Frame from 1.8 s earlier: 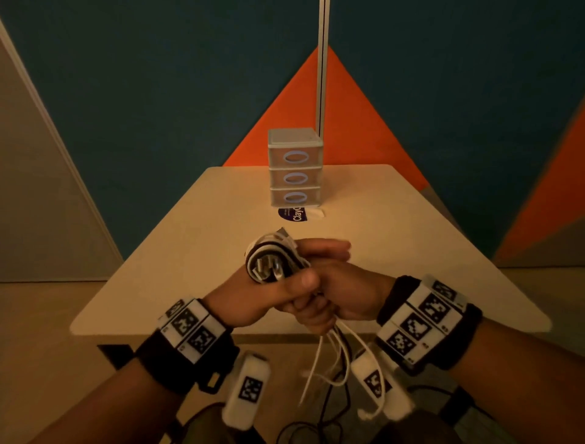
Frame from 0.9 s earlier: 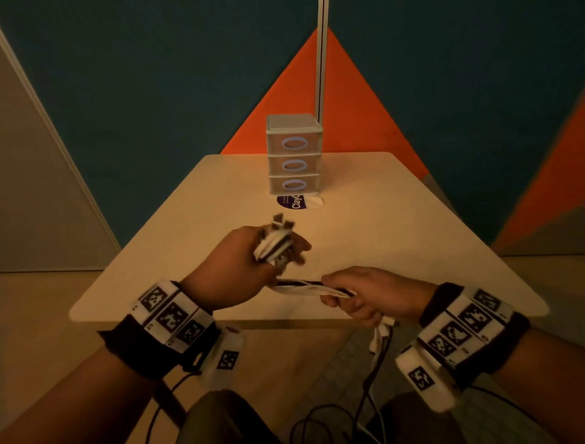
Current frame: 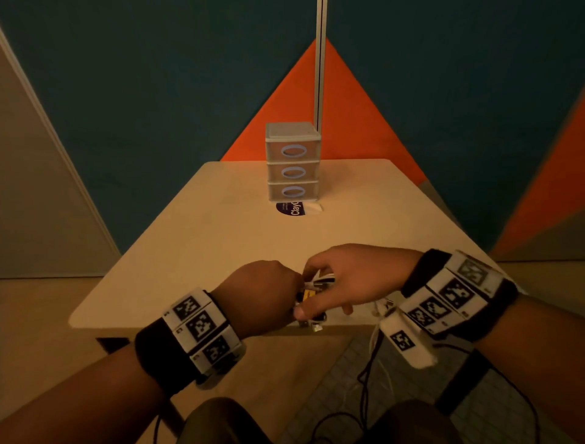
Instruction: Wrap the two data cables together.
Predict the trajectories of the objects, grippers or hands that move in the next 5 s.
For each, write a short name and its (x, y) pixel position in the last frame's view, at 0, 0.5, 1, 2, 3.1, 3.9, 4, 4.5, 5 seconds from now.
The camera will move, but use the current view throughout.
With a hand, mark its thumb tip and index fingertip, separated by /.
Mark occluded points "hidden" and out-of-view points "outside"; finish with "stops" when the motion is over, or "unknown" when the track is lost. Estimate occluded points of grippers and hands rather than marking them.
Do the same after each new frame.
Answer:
bundle of black and white data cables: (313, 298) (310, 289) (302, 277) (258, 236) (310, 302) (305, 297) (305, 287) (291, 249) (242, 215)
left hand: (300, 304)/(294, 294) (294, 298)/(290, 296) (312, 307)/(322, 239) (310, 243)/(283, 247) (305, 308)/(302, 291) (288, 294)/(293, 281) (296, 291)/(313, 234) (323, 264)/(330, 243) (283, 213)/(284, 214)
right hand: (293, 315)/(306, 294) (300, 321)/(321, 312) (314, 303)/(321, 303) (302, 281)/(300, 305) (311, 272)/(303, 309) (298, 320)/(314, 322) (302, 311)/(314, 312) (292, 273)/(278, 276) (285, 295)/(288, 322)

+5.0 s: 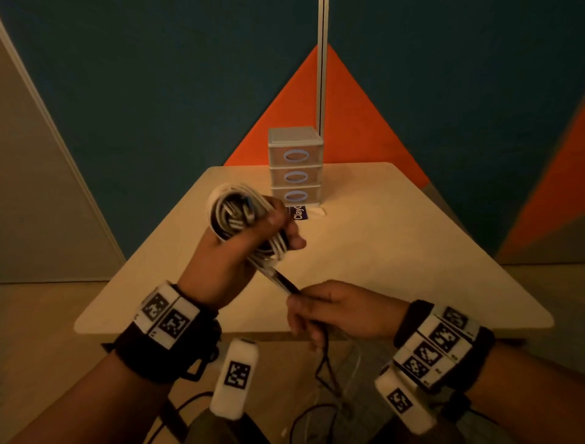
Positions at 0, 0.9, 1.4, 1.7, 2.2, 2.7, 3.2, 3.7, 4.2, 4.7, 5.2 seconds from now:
bundle of black and white data cables: (245, 222) (276, 284) (301, 303) (310, 318) (306, 297) (311, 249) (284, 240) (282, 240) (248, 238) (278, 268) (301, 274)
left hand: (285, 220)/(287, 220) (294, 293)/(315, 260) (299, 309)/(297, 299) (302, 314)/(292, 301) (295, 304)/(283, 300) (306, 292)/(295, 199) (314, 230)/(324, 239) (319, 246)/(322, 252) (295, 258)/(272, 251) (295, 294)/(304, 258) (292, 283)/(293, 260)
right hand: (288, 301)/(291, 328) (318, 275)/(333, 301) (311, 268)/(321, 310) (289, 288)/(308, 305) (290, 328)/(302, 315) (315, 279)/(307, 283) (279, 276)/(268, 280) (273, 287)/(266, 290) (307, 287)/(323, 314) (322, 274)/(342, 297) (318, 264)/(338, 287)

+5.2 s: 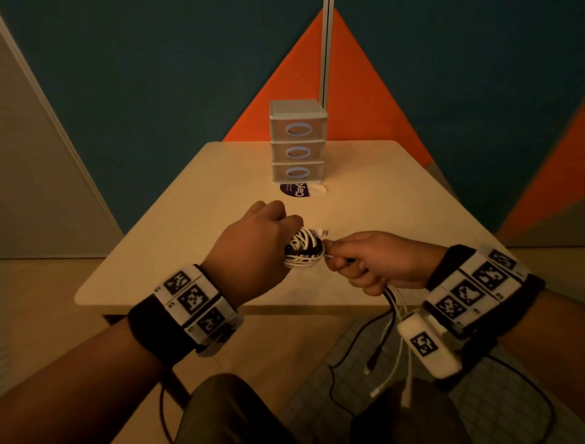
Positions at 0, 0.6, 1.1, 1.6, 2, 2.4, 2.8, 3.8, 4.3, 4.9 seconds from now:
bundle of black and white data cables: (304, 248) (303, 267) (312, 284) (309, 272) (308, 260) (296, 221) (282, 222) (255, 198) (241, 199) (328, 260)
left hand: (295, 258)/(297, 234) (288, 271)/(290, 261) (291, 281)/(288, 288) (293, 281)/(296, 263) (301, 272)/(320, 228) (322, 251)/(325, 211) (313, 220)/(319, 216) (277, 214)/(284, 206) (267, 171)/(279, 183) (325, 268)/(324, 256)
right hand: (322, 238)/(343, 261) (308, 239)/(304, 262) (304, 303)/(321, 285) (303, 287)/(323, 286) (306, 281)/(317, 278) (292, 257)/(296, 266) (282, 286)/(283, 291) (316, 289)/(311, 297) (263, 268)/(272, 290) (326, 255)/(316, 272)

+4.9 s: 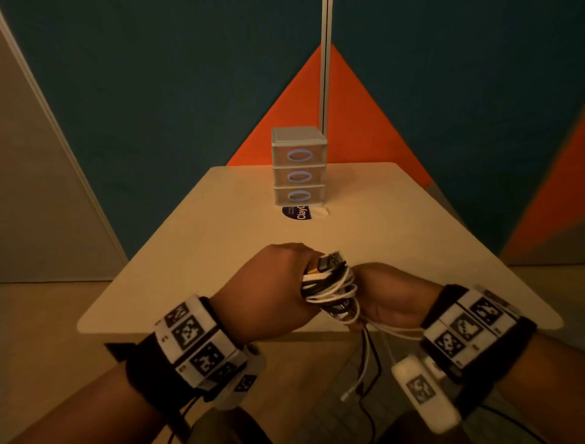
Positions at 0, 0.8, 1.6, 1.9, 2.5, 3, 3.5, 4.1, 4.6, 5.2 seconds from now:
bundle of black and white data cables: (330, 287) (329, 313) (311, 283) (308, 264) (289, 253) (283, 261) (321, 300) (331, 304) (319, 311) (311, 270)
left hand: (327, 296)/(326, 283) (315, 316)/(308, 312) (312, 299)/(303, 237) (329, 295)/(331, 284) (317, 251)/(326, 249) (318, 266)/(305, 265) (319, 312)/(325, 288) (319, 316)/(314, 298) (311, 329)/(306, 306) (313, 309)/(302, 211)
right hand: (327, 281)/(318, 299) (313, 356)/(305, 326) (321, 313)/(313, 300) (312, 299)/(293, 284) (282, 304)/(270, 284) (311, 300)/(310, 323) (328, 291)/(306, 303) (312, 337)/(312, 334) (308, 340)/(312, 338) (315, 293)/(313, 293)

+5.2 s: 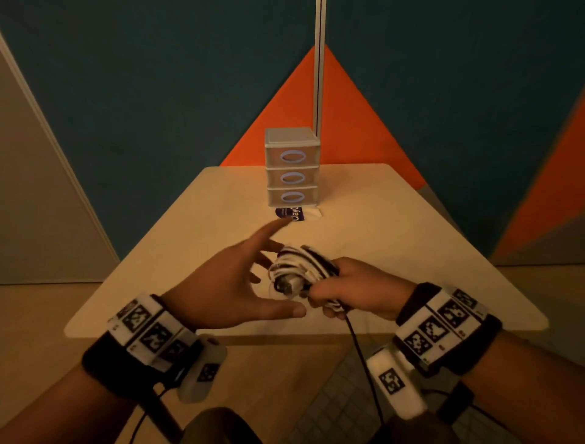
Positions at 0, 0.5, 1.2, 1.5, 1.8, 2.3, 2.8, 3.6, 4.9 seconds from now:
bundle of black and white data cables: (302, 272) (285, 269) (285, 266) (255, 245) (238, 250) (253, 274) (288, 308) (295, 307) (257, 249)
left hand: (302, 312)/(292, 214) (308, 288)/(321, 301) (319, 270)/(324, 260) (285, 250)/(287, 228) (265, 265)/(271, 245) (268, 304)/(276, 274) (286, 313)/(284, 294) (284, 323)/(271, 323) (289, 243)/(296, 242)
right hand: (306, 295)/(303, 295) (282, 295)/(262, 295) (282, 308)/(265, 298) (288, 302)/(294, 331) (306, 309)/(319, 335) (314, 276)/(309, 326) (308, 265)/(303, 324) (284, 346)/(293, 320) (263, 284)/(262, 304)

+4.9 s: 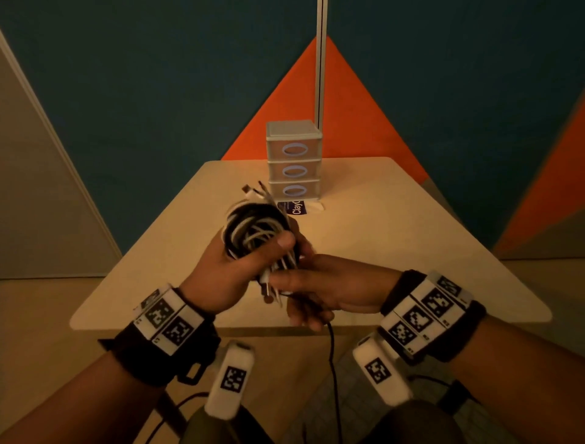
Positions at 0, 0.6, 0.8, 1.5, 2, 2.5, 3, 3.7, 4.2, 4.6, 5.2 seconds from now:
bundle of black and white data cables: (261, 241) (289, 294) (292, 305) (298, 304) (296, 291) (296, 253) (278, 253) (287, 282) (294, 312) (301, 306) (304, 303)
left hand: (294, 233)/(300, 233) (286, 318)/(293, 293) (287, 322)/(285, 299) (285, 315)/(280, 310) (295, 315)/(309, 261) (292, 309)/(302, 266) (311, 255)/(321, 244) (289, 297)/(285, 282) (288, 314)/(285, 297) (290, 315)/(276, 317) (305, 308)/(303, 285)
right hand: (267, 276)/(266, 296) (295, 281)/(302, 325) (309, 245)/(303, 319) (287, 332)/(302, 325) (296, 312)/(298, 306) (299, 285)/(281, 281) (278, 289)/(261, 298) (311, 284)/(309, 305) (319, 291)/(303, 281) (291, 349)/(277, 301) (295, 332)/(286, 290)

